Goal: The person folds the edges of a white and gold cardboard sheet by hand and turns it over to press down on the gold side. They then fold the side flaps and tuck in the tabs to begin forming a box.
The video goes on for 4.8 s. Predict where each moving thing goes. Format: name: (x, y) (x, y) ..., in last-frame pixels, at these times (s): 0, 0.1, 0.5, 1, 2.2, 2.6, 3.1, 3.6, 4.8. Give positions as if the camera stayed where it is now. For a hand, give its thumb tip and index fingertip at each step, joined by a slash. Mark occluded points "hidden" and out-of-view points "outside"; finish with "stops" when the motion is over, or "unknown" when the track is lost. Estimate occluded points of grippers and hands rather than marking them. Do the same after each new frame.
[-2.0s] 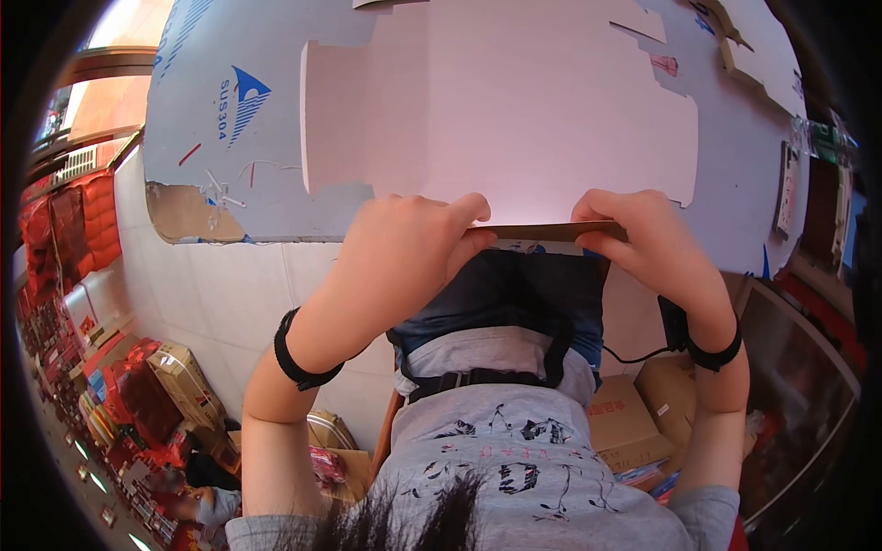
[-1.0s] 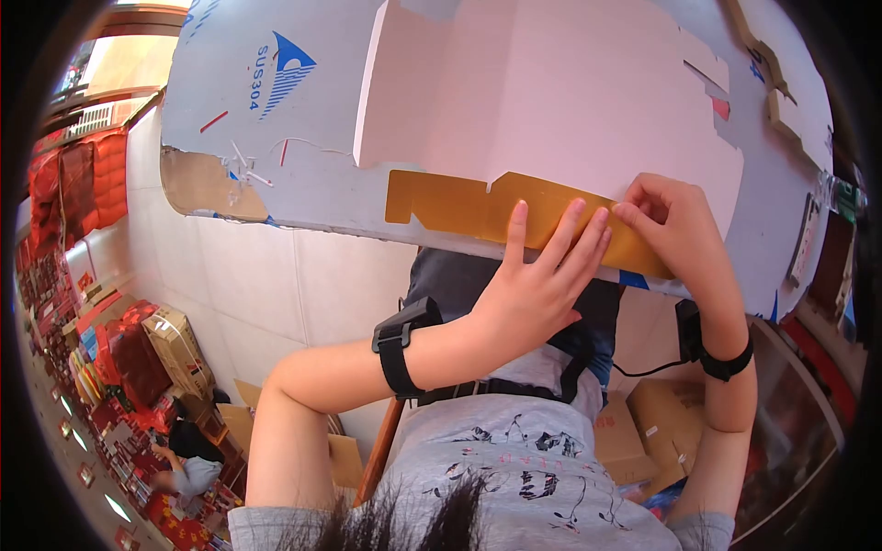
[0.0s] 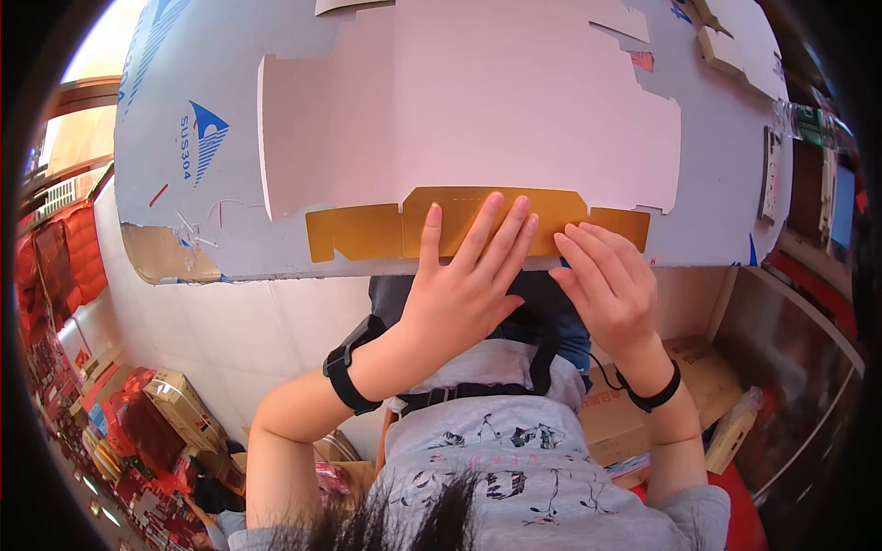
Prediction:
white and gold cardboard box blank: (482, 110) (483, 112) (484, 112) (485, 108) (479, 106) (479, 99) (485, 93) (480, 96) (493, 86)
left hand: (510, 302)/(531, 221) (510, 301)/(530, 221) (483, 252)/(510, 204) (503, 244)/(530, 203) (446, 218)/(474, 187) (439, 210)/(466, 186) (494, 173)/(433, 156) (512, 273)/(515, 182) (425, 275)/(374, 169)
right hand: (559, 266)/(566, 234) (549, 270)/(552, 233) (552, 253)/(550, 212) (545, 249)/(534, 219) (544, 220)/(524, 186) (550, 200)/(532, 161) (551, 182)/(564, 143) (545, 174)/(573, 117) (586, 248)/(613, 178)

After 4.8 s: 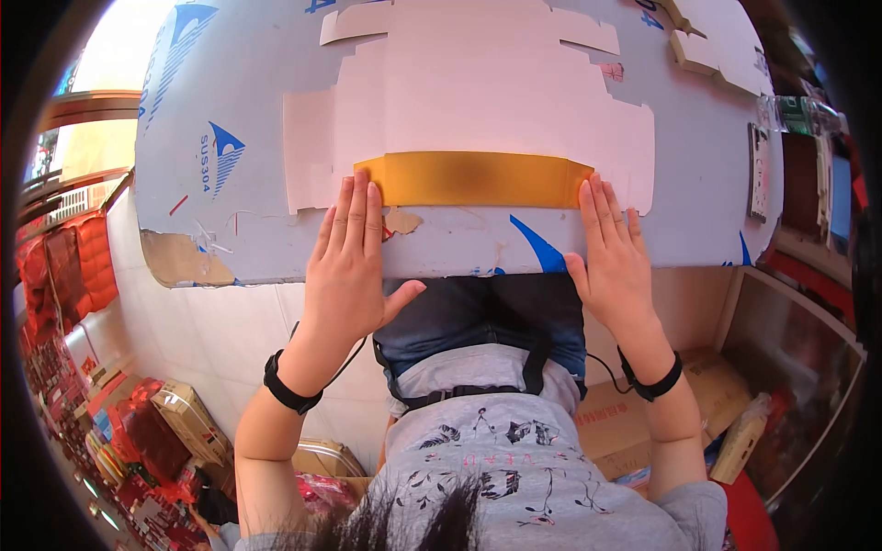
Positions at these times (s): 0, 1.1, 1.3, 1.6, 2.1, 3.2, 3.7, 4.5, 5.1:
white and gold cardboard box blank: (471, 107) (451, 132) (439, 143) (433, 148) (455, 128) (475, 138) stops
left hand: (417, 279)/(369, 184) (376, 242)/(398, 215) (317, 199)/(333, 158) (368, 228)/(315, 162) (417, 273)/(411, 193) (460, 286)/(470, 228) (464, 273)/(468, 228) (485, 272)/(469, 216) (480, 269)/(467, 216)
right hand: (567, 252)/(587, 184) (473, 305)/(450, 272) (439, 342)/(417, 268) (563, 227)/(593, 147) (507, 328)/(473, 261) (505, 301)/(506, 252) (495, 274)/(498, 230) stops

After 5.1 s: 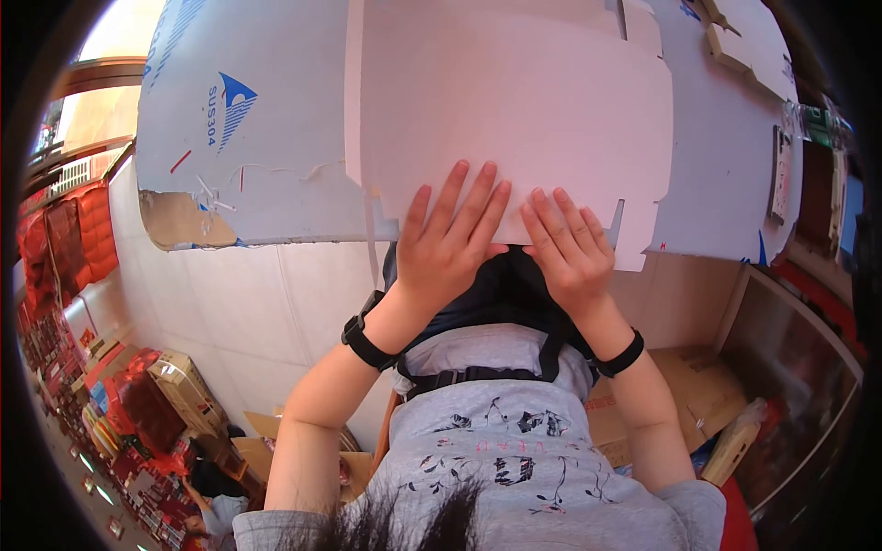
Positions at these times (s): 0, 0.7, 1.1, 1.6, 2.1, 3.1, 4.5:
left hand: (509, 237)/(498, 181) (477, 239)/(478, 190) (483, 246)/(483, 202) (489, 244)/(479, 198) (488, 242)/(479, 196) (482, 240)/(474, 197) (444, 247)/(474, 237)
right hand: (525, 239)/(525, 202) (531, 238)/(525, 202) (522, 249)/(525, 206) (518, 242)/(523, 199) (515, 243)/(522, 198) (507, 236)/(498, 202) (551, 255)/(530, 224)

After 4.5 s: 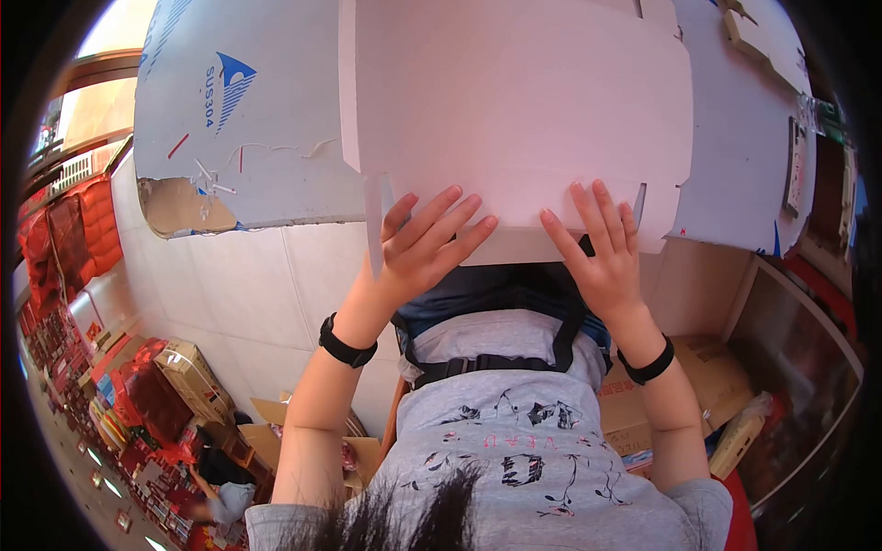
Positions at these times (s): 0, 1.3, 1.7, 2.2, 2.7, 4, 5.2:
left hand: (456, 227)/(488, 217) (501, 224)/(465, 170) (499, 210)/(411, 140) (543, 259)/(541, 196) (528, 259)/(537, 193) (542, 256)/(558, 176) (505, 204)/(530, 170)
right hand: (569, 237)/(547, 204) (564, 221)/(574, 182) (555, 193)/(586, 158) (558, 190)/(589, 168) (565, 180)/(583, 162) (574, 174)/(587, 147) (582, 199)/(573, 170)

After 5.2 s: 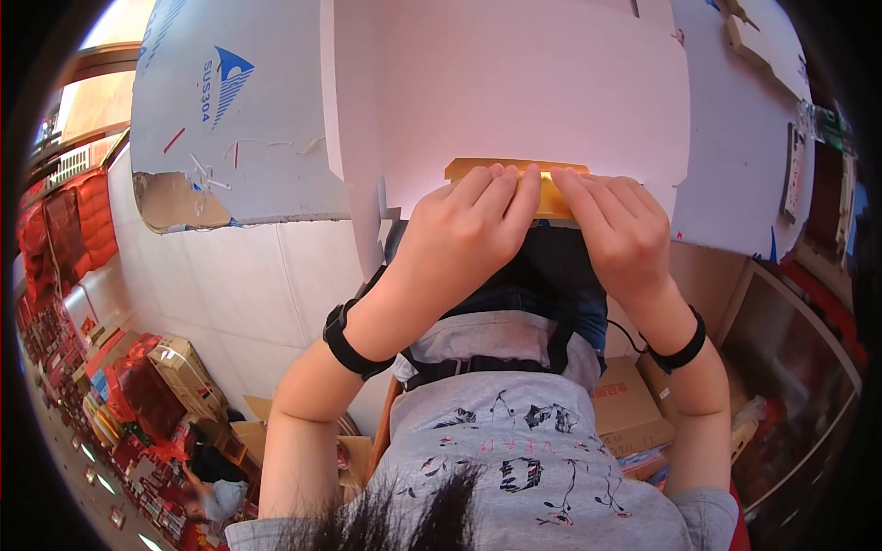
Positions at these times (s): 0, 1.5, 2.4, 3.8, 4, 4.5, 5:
white and gold cardboard box blank: (510, 85) (519, 58) (505, 56) (533, 24) (519, 25) (518, 38) (527, 67)
left hand: (501, 204)/(527, 170) (500, 138)/(478, 81) (436, 158)/(444, 79) (532, 257)/(461, 124) (452, 177)/(345, 67) (503, 245)/(524, 155) (480, 265)/(495, 174)
right hand: (579, 201)/(570, 171) (553, 145)/(570, 85) (605, 158)/(619, 93) (537, 188)/(541, 156) (412, 212)/(406, 142) (604, 200)/(611, 175) (556, 264)/(577, 170)

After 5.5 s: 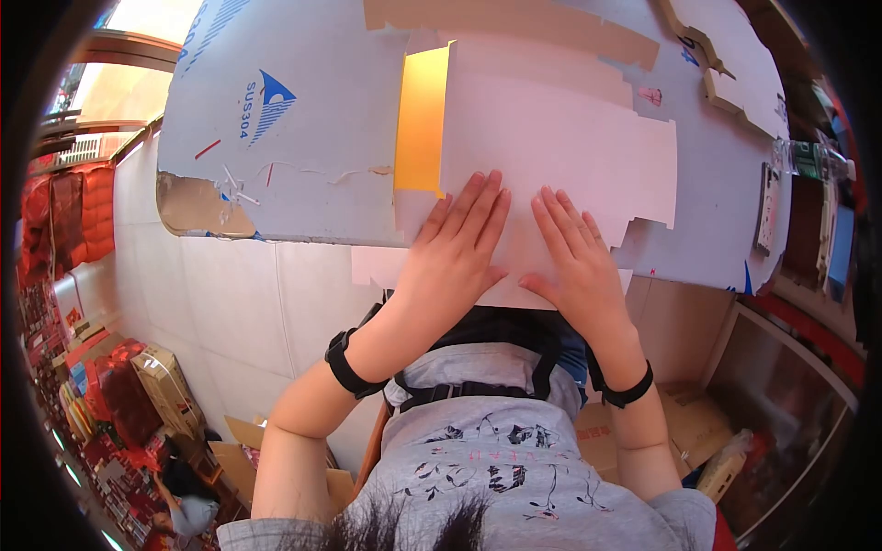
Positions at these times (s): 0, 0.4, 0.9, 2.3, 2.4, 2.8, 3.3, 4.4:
left hand: (497, 271)/(506, 194) (495, 273)/(501, 203) (501, 262)/(500, 200) (488, 270)/(509, 217) (489, 270)/(511, 216) (490, 266)/(512, 213) (490, 264)/(507, 218) (488, 262)/(512, 212)
right hand: (522, 281)/(536, 203) (520, 272)/(534, 211) (517, 260)/(528, 210) (524, 269)/(537, 216) (525, 267)/(538, 215) (526, 263)/(538, 215) (526, 264)/(536, 220) (515, 253)/(527, 215)

